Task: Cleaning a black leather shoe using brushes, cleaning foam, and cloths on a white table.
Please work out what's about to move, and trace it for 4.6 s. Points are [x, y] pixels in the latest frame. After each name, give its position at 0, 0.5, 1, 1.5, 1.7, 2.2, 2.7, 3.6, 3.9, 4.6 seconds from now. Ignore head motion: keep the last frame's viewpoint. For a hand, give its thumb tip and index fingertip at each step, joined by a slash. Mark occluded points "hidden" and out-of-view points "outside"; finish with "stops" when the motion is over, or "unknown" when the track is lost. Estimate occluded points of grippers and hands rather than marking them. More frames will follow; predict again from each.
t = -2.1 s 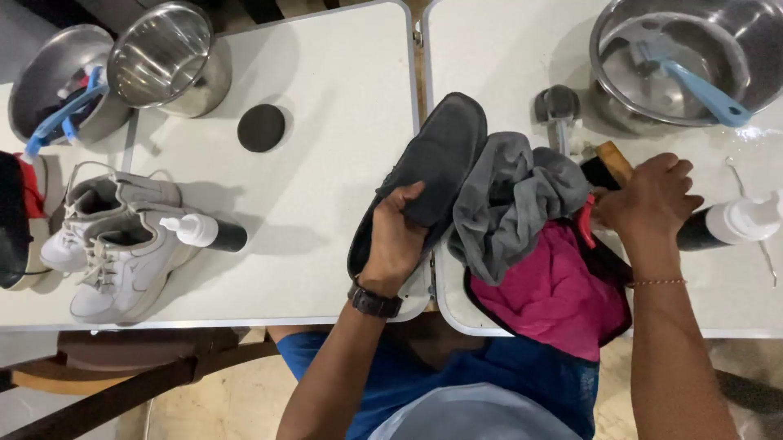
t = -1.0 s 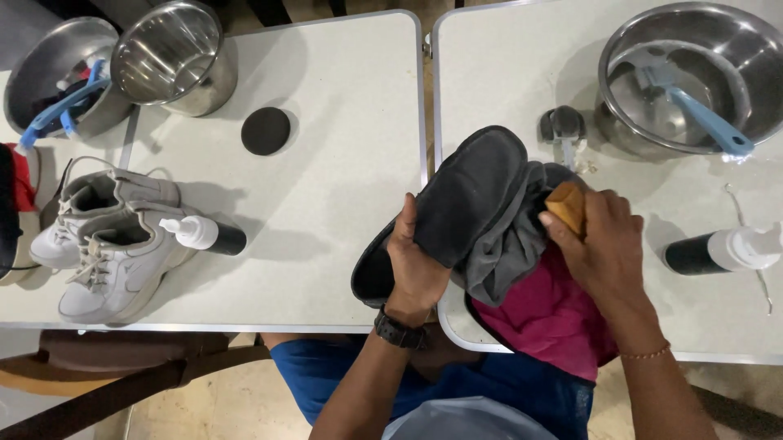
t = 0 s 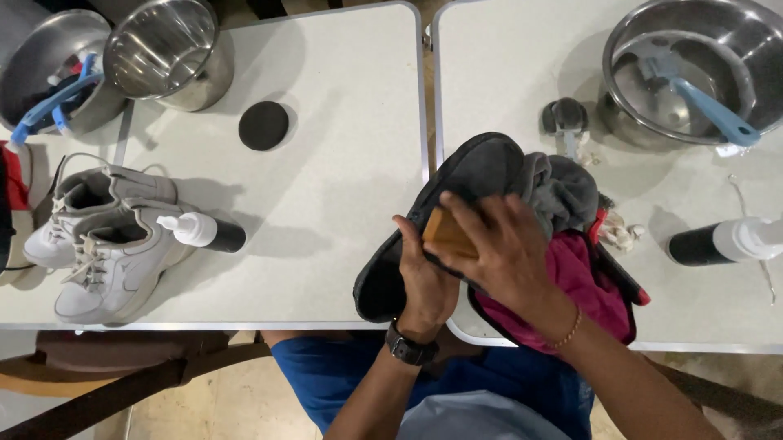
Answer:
black leather loafer: [431, 214] [440, 235] [434, 234] [431, 242] [423, 225] [443, 249] [448, 249] [435, 231] [445, 233] [449, 246]
wooden shoe brush with black bristles: [449, 233] [528, 137] [482, 192] [506, 172] [446, 240] [476, 221] [550, 173] [463, 244] [453, 270] [494, 244]
left hand: [393, 224]/[452, 199] [396, 235]/[442, 204] [392, 227]/[439, 191] [386, 248]/[426, 216] [384, 239]/[439, 208] [399, 246]/[456, 216] [393, 247]/[456, 217] [395, 242]/[462, 209] [388, 234]/[457, 198] [392, 237]/[456, 206]
right hand: [429, 262]/[440, 198] [495, 141]/[536, 98] [458, 199]/[492, 152] [483, 177]/[515, 140] [427, 267]/[433, 215] [462, 247]/[478, 195] [517, 188]/[553, 134] [441, 275]/[457, 222] [432, 299]/[443, 247] [496, 200]/[540, 162]

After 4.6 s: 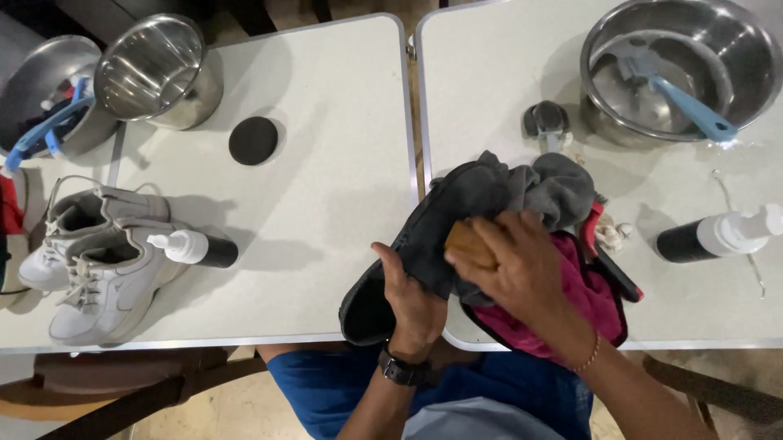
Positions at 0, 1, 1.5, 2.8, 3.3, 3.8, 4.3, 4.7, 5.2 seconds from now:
black leather loafer: [426, 251] [439, 237] [445, 243] [400, 227] [416, 214] [419, 219] [424, 220] [417, 238] [408, 227]
wooden shoe brush with black bristles: [470, 246] [504, 212] [512, 202] [439, 291] [481, 246] [505, 245] [524, 250] [465, 174] [424, 262]
left hand: [369, 244]/[432, 210] [370, 236]/[438, 195] [381, 246]/[442, 209] [330, 223]/[384, 198] [348, 188]/[419, 177] [446, 271]/[420, 271] [430, 228]/[435, 223] [415, 233]/[427, 234] [384, 221]/[391, 255]
right hand: [470, 202]/[509, 163] [483, 222]/[524, 168] [491, 209]/[525, 156] [427, 316]/[427, 254] [469, 254]/[480, 205] [504, 237]/[506, 213] [530, 240]/[521, 207] [448, 173]/[451, 136] [407, 278]/[417, 230]

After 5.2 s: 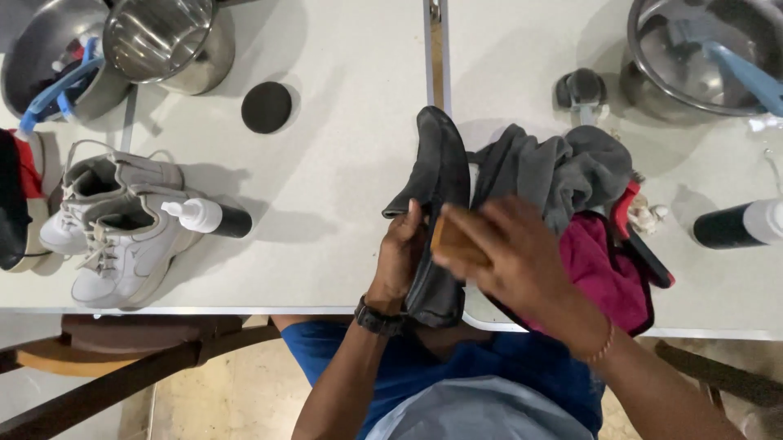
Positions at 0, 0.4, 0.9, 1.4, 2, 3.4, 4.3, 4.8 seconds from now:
black leather loafer: [438, 205] [443, 210] [442, 211] [447, 215] [446, 216] [487, 213] [519, 199] [487, 199]
wooden shoe brush with black bristles: [455, 243] [425, 330] [461, 252] [448, 298] [428, 348] [586, 259] [726, 261] [623, 249]
left hand: [413, 198]/[419, 234] [412, 194]/[449, 211] [419, 195]/[445, 204] [415, 195]/[454, 190] [415, 198]/[451, 208] [494, 248]/[460, 272] [539, 253]/[515, 185] [528, 252]/[514, 204]
right hand: [436, 259]/[450, 209] [411, 350]/[412, 306] [449, 282]/[454, 228] [436, 309]/[427, 304] [417, 369]/[411, 352] [551, 266]/[570, 242] [704, 286]/[729, 214] [577, 251]/[651, 200]

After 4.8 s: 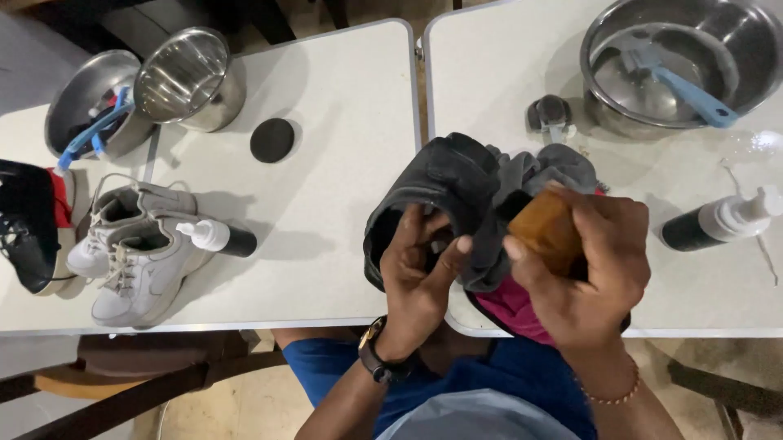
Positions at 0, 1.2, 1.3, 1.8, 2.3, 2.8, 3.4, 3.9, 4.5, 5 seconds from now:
black leather loafer: [434, 196] [435, 220] [425, 226] [431, 228] [427, 233] [437, 231] [465, 242] [429, 194] [439, 219] [441, 216]
wooden shoe brush with black bristles: [543, 231] [440, 285] [461, 243] [447, 264] [449, 248] [413, 342] [530, 191] [556, 253] [569, 221] [562, 234]
left hand: [468, 237]/[458, 200] [418, 179]/[409, 157] [418, 171]/[411, 152] [439, 161]/[437, 146] [446, 161]/[450, 156] [441, 161]/[448, 146] [459, 223]/[459, 186] [443, 233]/[449, 204] [480, 278]/[500, 252] [507, 254]/[500, 265]
right hand: [509, 236]/[560, 189] [424, 288]/[440, 245] [436, 257]/[460, 210] [422, 289]/[435, 236] [428, 257]/[444, 223] [405, 363]/[397, 323] [504, 206]/[524, 165] [540, 260]/[553, 226] [566, 206]/[566, 206] [566, 230]/[566, 196]

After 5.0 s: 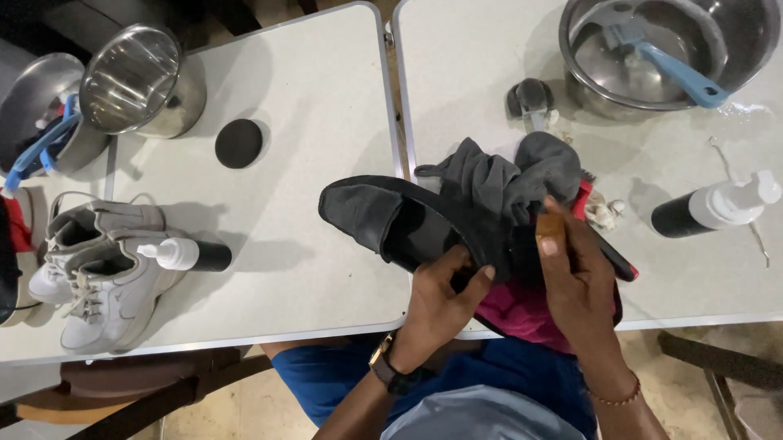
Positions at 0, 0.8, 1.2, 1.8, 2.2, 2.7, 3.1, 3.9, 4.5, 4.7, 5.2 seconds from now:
black leather loafer: [416, 226] [394, 210] [386, 211] [372, 210] [383, 216] [385, 190] [398, 170] [411, 180] [410, 202] [418, 199] [402, 194]
wooden shoe brush with black bristles: [546, 241] [491, 222] [420, 218] [408, 230] [405, 233] [406, 201] [424, 225] [433, 240] [447, 239] [443, 239] [434, 238]
left hand: [489, 264]/[482, 275] [426, 256]/[421, 243] [371, 210]/[369, 196] [375, 220]/[351, 200] [361, 245]/[376, 239] [330, 206]/[377, 194] [362, 189]/[412, 162] [369, 197]/[424, 176] [382, 202]/[427, 187] [388, 206]/[414, 178] [347, 192]/[406, 194]
right hand: [549, 237]/[548, 197] [467, 232]/[505, 192] [411, 221]/[431, 199] [423, 244]/[446, 218] [409, 251]/[428, 220] [404, 198]/[423, 156] [424, 201]/[444, 149] [421, 262]/[417, 204] [449, 227]/[438, 187] [450, 226]/[444, 200] [432, 217]/[441, 206]

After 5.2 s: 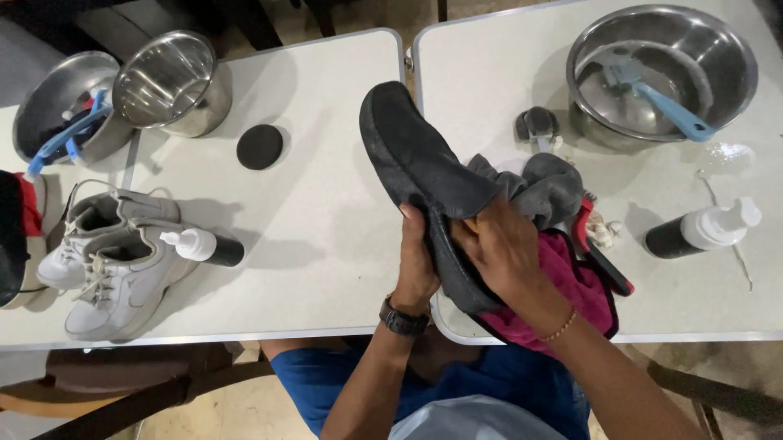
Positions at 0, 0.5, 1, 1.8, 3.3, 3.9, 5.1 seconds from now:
black leather loafer: [431, 193] [414, 200] [387, 197] [404, 196] [430, 200] [460, 231] [421, 219]
wooden shoe brush with black bristles: [454, 238] [445, 237] [432, 258] [432, 252] [454, 306] [465, 314] [457, 291]
left hand: [380, 189]/[432, 195] [360, 185]/[413, 197] [352, 195]/[397, 203] [368, 204]/[411, 191] [407, 221]/[421, 194] [439, 270]/[439, 196] [399, 229]/[428, 217]
right hand: [449, 221]/[459, 211] [427, 258]/[444, 207] [420, 278]/[436, 229] [423, 269]/[439, 230] [446, 328]/[451, 283] [450, 327]/[463, 305] [448, 304]/[466, 272]

